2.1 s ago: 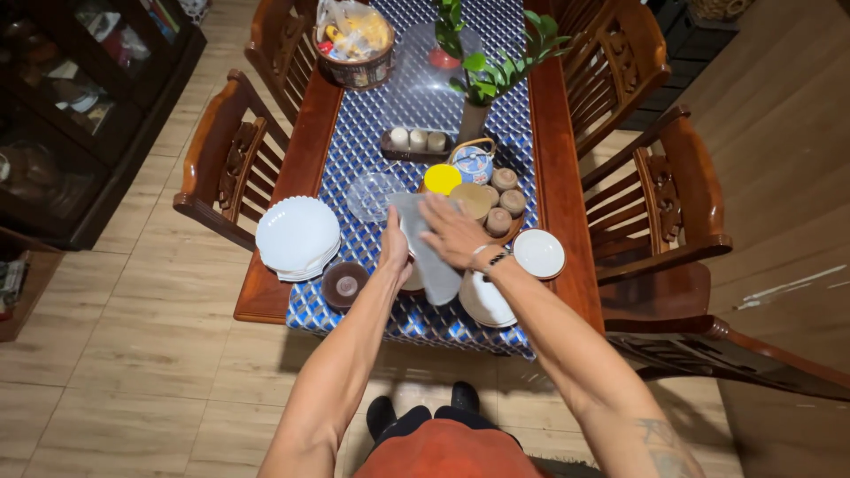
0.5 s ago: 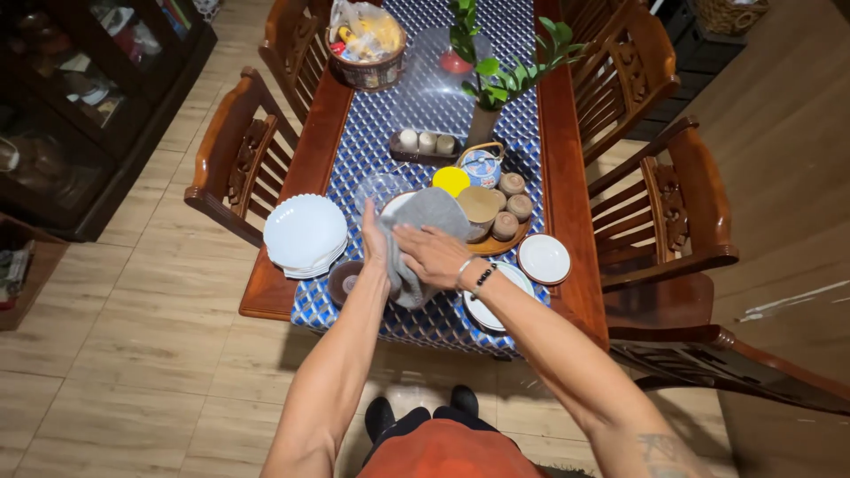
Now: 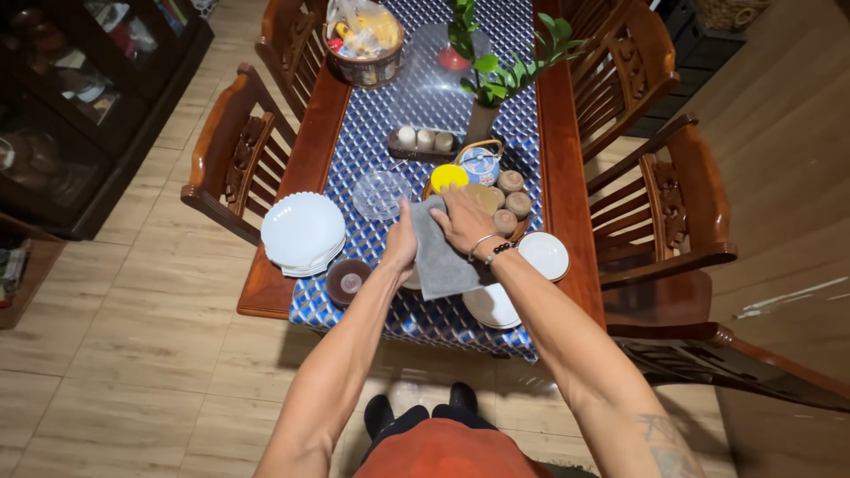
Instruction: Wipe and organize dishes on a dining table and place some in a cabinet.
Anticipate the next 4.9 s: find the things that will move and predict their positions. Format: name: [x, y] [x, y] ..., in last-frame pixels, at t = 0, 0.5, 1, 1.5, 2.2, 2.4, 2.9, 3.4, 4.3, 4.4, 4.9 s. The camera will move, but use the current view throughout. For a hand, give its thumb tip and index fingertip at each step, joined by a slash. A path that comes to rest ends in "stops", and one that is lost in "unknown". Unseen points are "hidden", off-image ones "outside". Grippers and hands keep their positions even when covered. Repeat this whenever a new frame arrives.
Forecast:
gray cloth: [440, 252] [435, 243] [456, 228] [459, 229] [455, 228] [451, 223] [454, 250] [449, 288] [441, 286] [444, 283] [466, 291]
white plate with brown rim: [428, 232] [429, 227] [443, 211] [444, 210] [448, 221] [434, 218] [435, 240] [426, 266] [412, 277] stops
left hand: [402, 202]/[434, 212] [424, 214]/[427, 214] [424, 209]/[429, 201] [435, 212]/[433, 205] [429, 210]/[447, 206] [405, 206]/[434, 212] [413, 229]/[421, 222] [404, 266]/[395, 254] [393, 270]/[380, 250] [396, 272]/[381, 250] [453, 268]/[450, 257]
right hand: [431, 215]/[439, 191] [443, 217]/[459, 184] [474, 201]/[475, 201] [466, 201]/[466, 197] [467, 205]/[471, 190] [439, 240]/[425, 215] [466, 219]/[453, 217] [444, 257]/[460, 263] [459, 262]/[461, 264] [461, 253]/[464, 248] [468, 259]/[465, 252]

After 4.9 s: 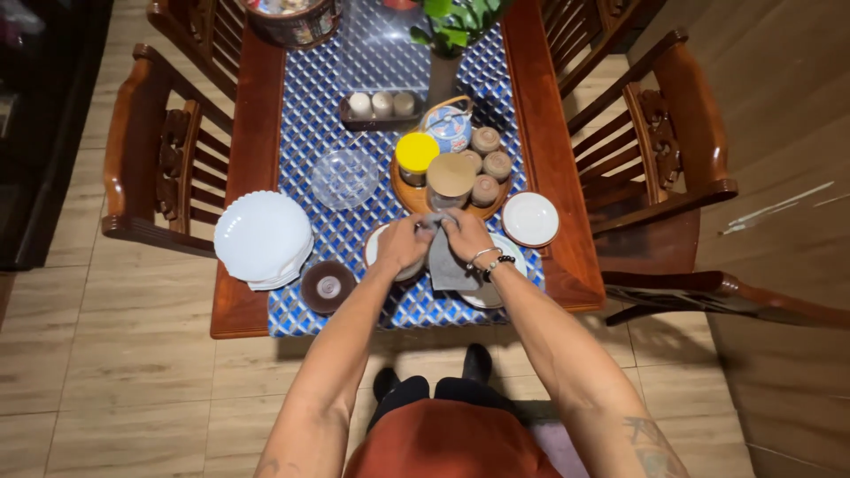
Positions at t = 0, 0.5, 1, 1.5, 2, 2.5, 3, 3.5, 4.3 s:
gray cloth: [448, 255] [566, 197] [596, 200] [571, 159] [454, 204] [365, 230] [397, 267] [445, 206] [420, 223]
white dish with brown rim: [530, 219] [530, 219] [542, 199] [546, 195] [435, 223] [368, 251] [388, 286] [426, 232] [412, 237]
left hand: [429, 234]/[425, 222] [512, 204]/[499, 198] [504, 197]/[494, 194] [527, 166]/[531, 163] [399, 194]/[415, 201] [328, 222]/[343, 219] [377, 235]/[382, 241] [404, 208]/[400, 197] [389, 223]/[383, 214]
right hand: [443, 222]/[440, 214] [566, 181]/[559, 169] [589, 191]/[581, 182] [547, 191]/[544, 170] [454, 229]/[450, 202] [387, 251]/[379, 223] [398, 255]/[394, 251] [447, 197]/[441, 194] [425, 226]/[421, 205]

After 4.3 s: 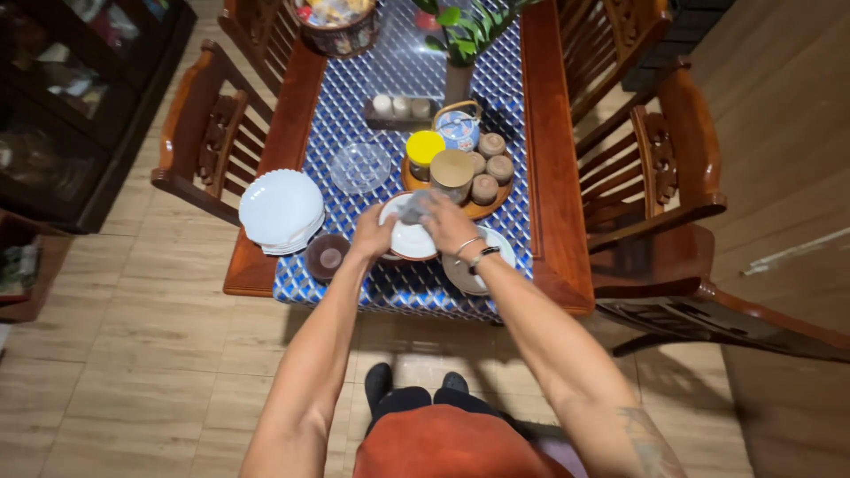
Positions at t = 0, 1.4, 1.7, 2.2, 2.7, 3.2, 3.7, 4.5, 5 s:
gray cloth: [417, 208] [420, 216] [475, 227] [538, 191] [545, 228] hidden hidden hidden hidden
white dish with brown rim: [412, 227] [387, 223] [387, 223] [387, 223] hidden hidden hidden hidden hidden
left hand: [395, 214]/[391, 206] [415, 214]/[415, 200] [477, 236]/[485, 219] [514, 187]/[515, 180] [755, 400]/[777, 386] outside outside outside outside
right hand: [425, 218]/[424, 198] [453, 205]/[459, 206] [503, 219]/[507, 219] [586, 310]/[587, 305] [743, 424]/[776, 430] outside outside outside outside

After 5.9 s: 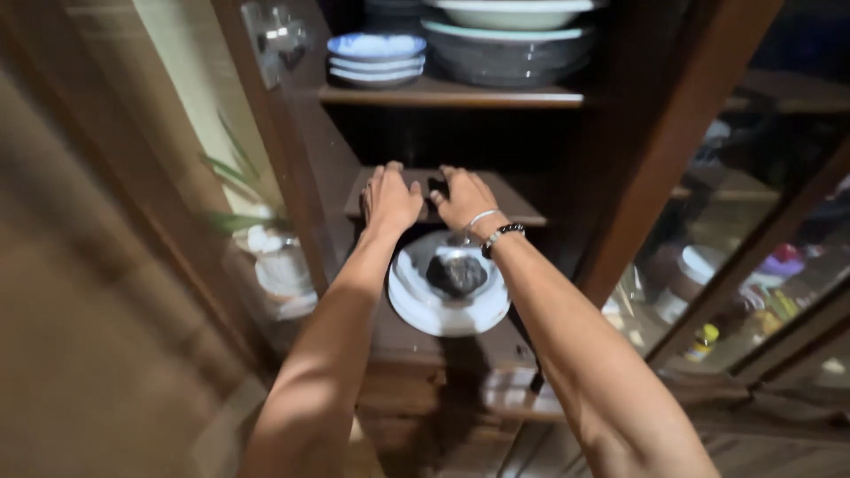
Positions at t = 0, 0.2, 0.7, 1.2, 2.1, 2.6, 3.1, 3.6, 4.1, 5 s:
stack of brown saucers: hidden hidden hidden hidden [429, 204] [441, 236] [455, 259] [473, 287] [614, 416] hidden
brown saucer: hidden hidden hidden hidden hidden [443, 219] [457, 243] [477, 273] [621, 405] hidden
left hand: [416, 183]/[400, 167] [424, 186]/[407, 178] [424, 174]/[397, 170] [417, 177]/[404, 174] [402, 184]/[410, 191] [421, 209]/[433, 207] [447, 243]/[452, 240] [465, 276]/[464, 256] [605, 406]/[610, 400] unknown
right hand: [433, 194]/[442, 167] [425, 182]/[436, 164] [435, 178]/[451, 177] [437, 174]/[434, 186] [452, 165]/[459, 178] [458, 200]/[462, 213] [468, 244]/[477, 246] [489, 276]/[501, 275] [642, 416]/[634, 407] unknown

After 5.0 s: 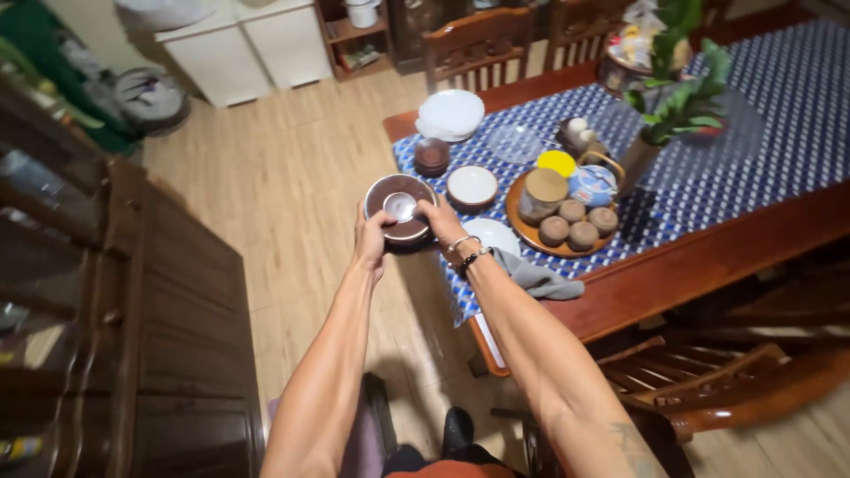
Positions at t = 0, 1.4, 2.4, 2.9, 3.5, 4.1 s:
stack of brown saucers: [400, 214] [525, 91] [555, 101] [550, 115] [548, 106] [548, 106]
brown saucer: [400, 207] [529, 87] [560, 99] [554, 113] [549, 88] [549, 88]
left hand: [390, 218]/[382, 191] [516, 84]/[527, 68] [550, 89]/[569, 83] [544, 108]/[562, 103] [545, 71]/[555, 61] [528, 132]/[535, 134]
right hand: [416, 210]/[410, 200] [534, 86]/[543, 90] [562, 104]/[573, 109] [558, 114]/[568, 124] [556, 106]/[577, 122] [532, 154]/[533, 163]

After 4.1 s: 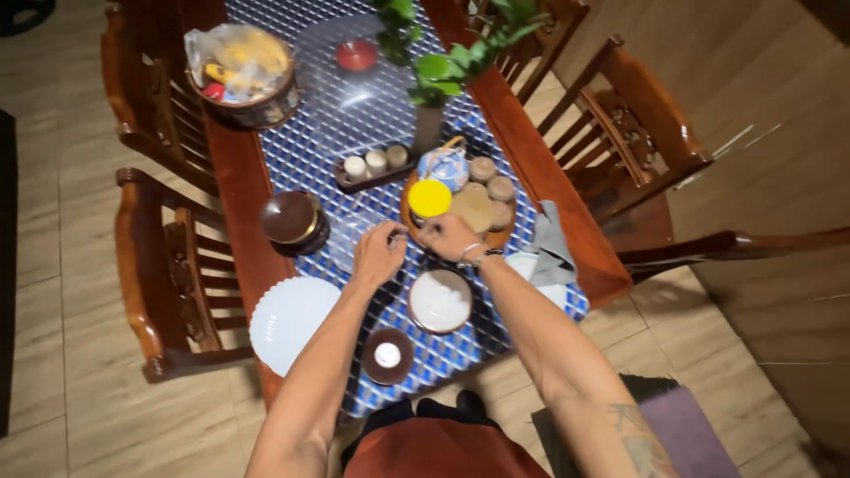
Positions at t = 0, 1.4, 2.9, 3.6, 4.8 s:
gray cloth: [550, 248] [313, 249] [316, 225] [264, 167] [274, 181]
brown saucer: [288, 216] [288, 216] [297, 215] [294, 185] [283, 150]
left hand: [402, 237]/[404, 229] [307, 267]/[313, 255] [278, 201]/[271, 194] [277, 149]/[292, 164] [248, 107]/[266, 132]
right hand: [421, 237]/[423, 238] [298, 242]/[290, 230] [313, 216]/[316, 223] [230, 178]/[247, 162] [278, 156]/[297, 155]

